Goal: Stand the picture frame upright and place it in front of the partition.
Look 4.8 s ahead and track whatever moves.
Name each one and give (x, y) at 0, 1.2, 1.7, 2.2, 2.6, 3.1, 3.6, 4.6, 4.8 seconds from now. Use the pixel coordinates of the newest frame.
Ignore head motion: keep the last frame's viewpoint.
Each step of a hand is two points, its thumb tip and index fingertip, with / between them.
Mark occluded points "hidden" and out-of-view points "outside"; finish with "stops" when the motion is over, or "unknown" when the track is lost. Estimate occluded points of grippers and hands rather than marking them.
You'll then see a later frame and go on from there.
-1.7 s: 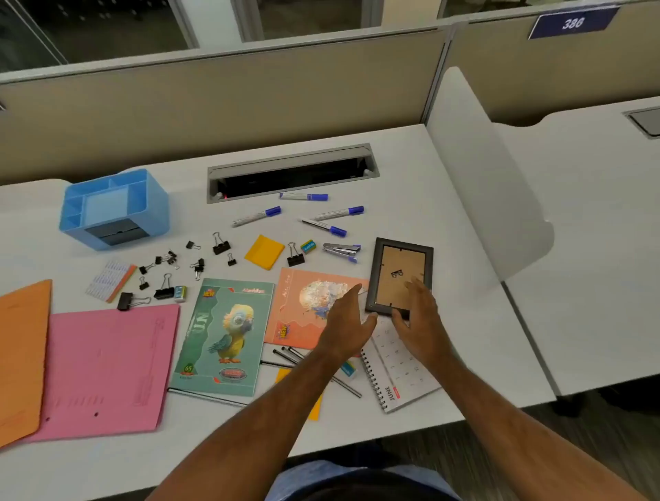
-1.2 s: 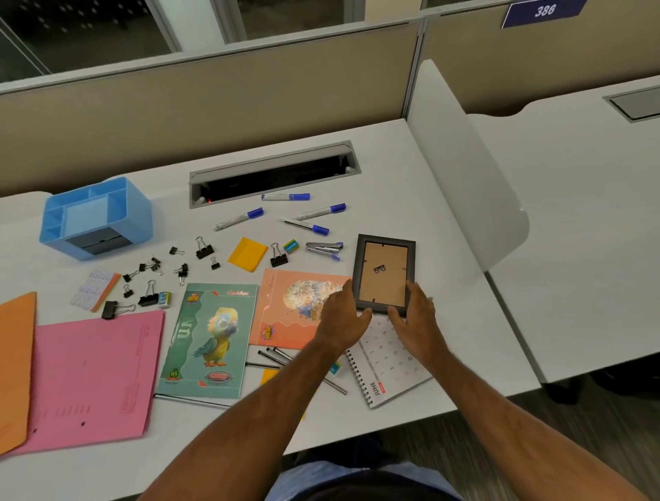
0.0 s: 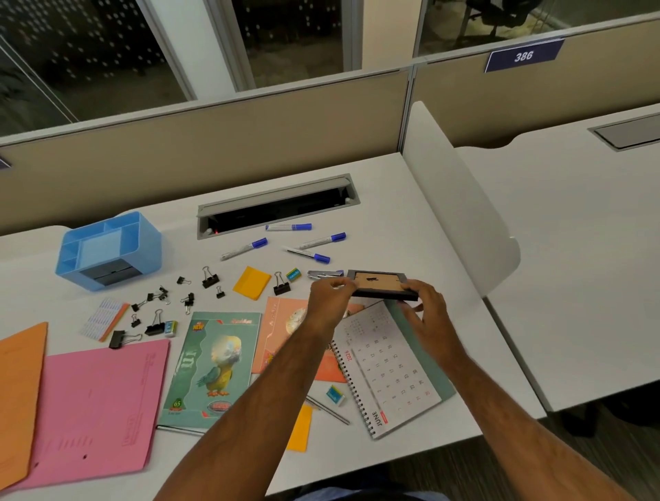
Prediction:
brown picture frame: (378, 285) (376, 249) (375, 240) (379, 236) (380, 233) (377, 193) (389, 167) (385, 138) (386, 136)
left hand: (355, 280)/(355, 281) (350, 228)/(354, 243) (341, 222)/(347, 235) (349, 209)/(343, 203) (365, 213)/(367, 212) (344, 190)/(350, 190) (357, 164)/(360, 162) (362, 140)/(359, 137) (362, 138)/(359, 136)
right hand: (399, 305)/(403, 284) (400, 259)/(402, 254) (403, 236)/(399, 235) (393, 212)/(390, 217) (374, 210)/(373, 208) (421, 180)/(421, 179) (408, 177)/(414, 172) (396, 153)/(410, 139) (392, 152)/(409, 138)

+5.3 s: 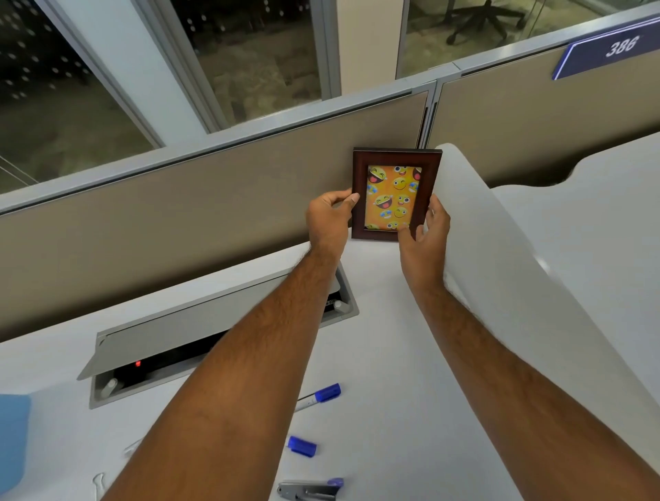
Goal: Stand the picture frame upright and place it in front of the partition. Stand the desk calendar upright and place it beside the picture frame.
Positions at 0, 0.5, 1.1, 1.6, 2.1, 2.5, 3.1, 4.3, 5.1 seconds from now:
spiral desk calendar: outside outside outside outside outside outside outside (419, 488) (430, 452)
left hand: (352, 197)/(348, 194) (353, 193)/(350, 191) (353, 199)/(337, 188) (323, 258)/(314, 240) (285, 367)/(285, 342) outside/(269, 489) outside outside outside
right hand: (401, 225)/(429, 200) (398, 218)/(432, 195) (399, 231)/(435, 207) (396, 288)/(421, 263) (396, 396)/(415, 360) outside/(421, 459) outside outside outside

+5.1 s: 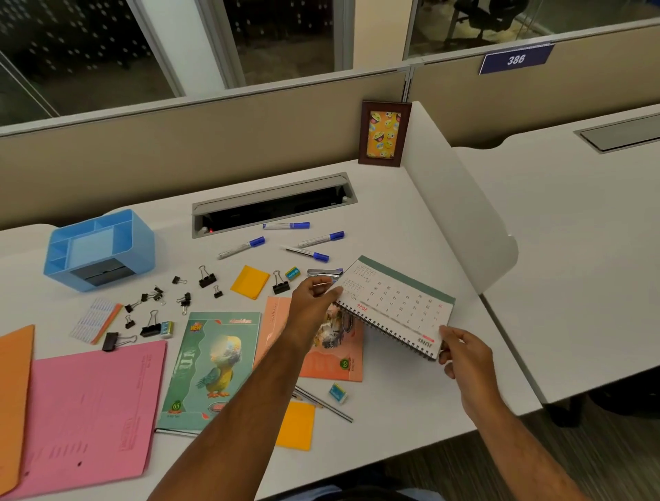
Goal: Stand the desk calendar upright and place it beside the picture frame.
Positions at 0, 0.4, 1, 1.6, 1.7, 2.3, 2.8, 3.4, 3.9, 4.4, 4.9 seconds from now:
spiral desk calendar: (395, 306) (392, 316) (398, 302) (398, 296) (399, 294) (404, 289) (405, 248) (388, 205) (382, 207) stops
left hand: (338, 288)/(331, 280) (333, 272)/(331, 269) (342, 263)/(337, 269) (346, 253)/(342, 269) (348, 251)/(342, 267) (350, 240)/(358, 254) (345, 199)/(356, 218) (347, 158)/(354, 175) (340, 164)/(346, 183) (340, 165)/(340, 183) (332, 187)/(323, 190)
right hand: (442, 330)/(437, 330) (451, 309)/(453, 304) (469, 296)/(461, 311) (465, 296)/(453, 306) (467, 293)/(452, 297) (465, 285)/(454, 277) (467, 235)/(458, 219) (434, 197)/(421, 194) (419, 197)/(413, 202) (420, 201)/(412, 203) (423, 217)/(428, 230)

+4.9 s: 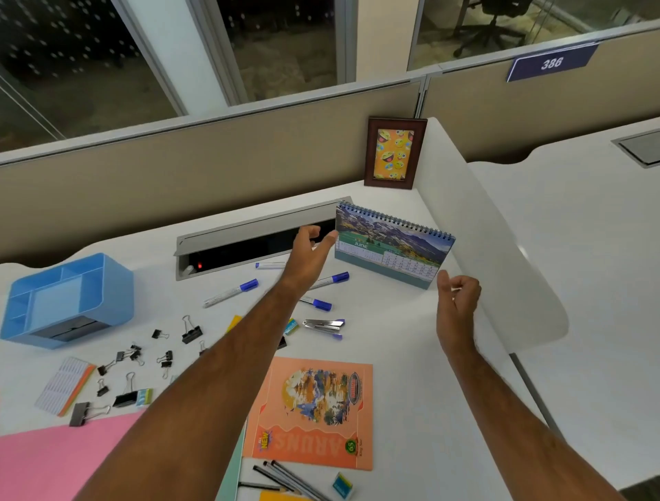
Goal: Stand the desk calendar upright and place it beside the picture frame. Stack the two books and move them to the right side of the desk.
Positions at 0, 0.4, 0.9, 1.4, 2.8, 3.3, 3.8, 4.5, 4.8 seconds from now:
orange notebook: (311, 411) (311, 411) (311, 411) (312, 411) (309, 411) (306, 403) (303, 411) (290, 415) (289, 419)
left hand: (334, 232)/(323, 231) (317, 290)/(304, 282) (280, 381)/(273, 375) (256, 432)/(249, 425) (236, 435)/(229, 435) (276, 424)/(276, 411) (264, 421)/(267, 406) (226, 400)/(230, 395) (193, 424)/(172, 420)
right hand: (446, 274)/(451, 284) (409, 313)/(421, 321) (356, 392)/(365, 379) (335, 443)/(342, 392) (328, 473)/(333, 397) (320, 460)/(334, 408) (335, 409)/(349, 382) (313, 409)/(309, 389) (312, 419)/(309, 397)

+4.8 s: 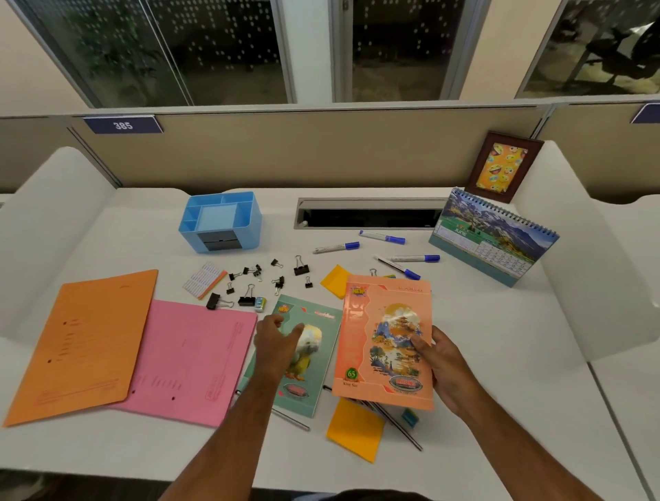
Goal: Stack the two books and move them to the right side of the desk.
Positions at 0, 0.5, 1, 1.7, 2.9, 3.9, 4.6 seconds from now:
orange notebook: (385, 340) (376, 340) (379, 337) (398, 347) (404, 334) (375, 293) (373, 300)
green parrot notebook: (291, 353) (290, 352) (292, 351) (300, 317) (358, 332) (370, 319) (368, 325)
left hand: (303, 326)/(286, 320) (296, 348)/(260, 334) (295, 346)/(260, 334) (285, 302)/(278, 294) (334, 319)/(327, 316) (335, 320)/(337, 302) (336, 333)/(337, 317)
right hand: (411, 337)/(407, 325) (401, 338)/(399, 325) (404, 337)/(403, 324) (421, 346)/(420, 334) (396, 325)/(392, 318) (395, 322)/(407, 299) (392, 332)/(395, 313)

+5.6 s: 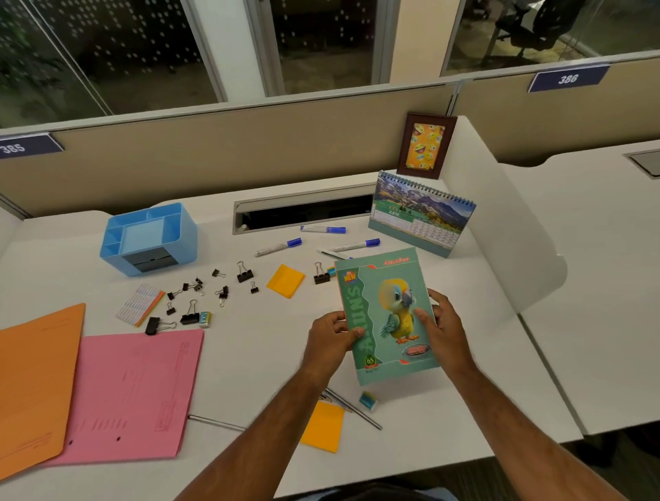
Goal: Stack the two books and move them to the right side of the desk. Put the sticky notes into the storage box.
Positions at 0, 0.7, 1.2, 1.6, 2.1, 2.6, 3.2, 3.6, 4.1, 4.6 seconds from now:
green parrot notebook: (389, 313) (448, 326) (458, 328) stops
left hand: (362, 331)/(355, 319) (427, 338)/(420, 320) (439, 331)/(434, 323) (444, 334)/(438, 325) (442, 342)/(433, 334) (379, 333)/(358, 319) (299, 349)/(278, 328) (269, 353)/(248, 329) (269, 340)/(244, 316) (269, 339)/(244, 316)
right hand: (417, 309)/(423, 292) (470, 319)/(476, 310) (483, 322)/(487, 313) (482, 325)/(483, 316) (478, 323)/(478, 314) (458, 336)/(461, 323) (386, 350)/(387, 337) (357, 346)/(358, 331) (363, 302)/(377, 276) (364, 290)/(370, 281)

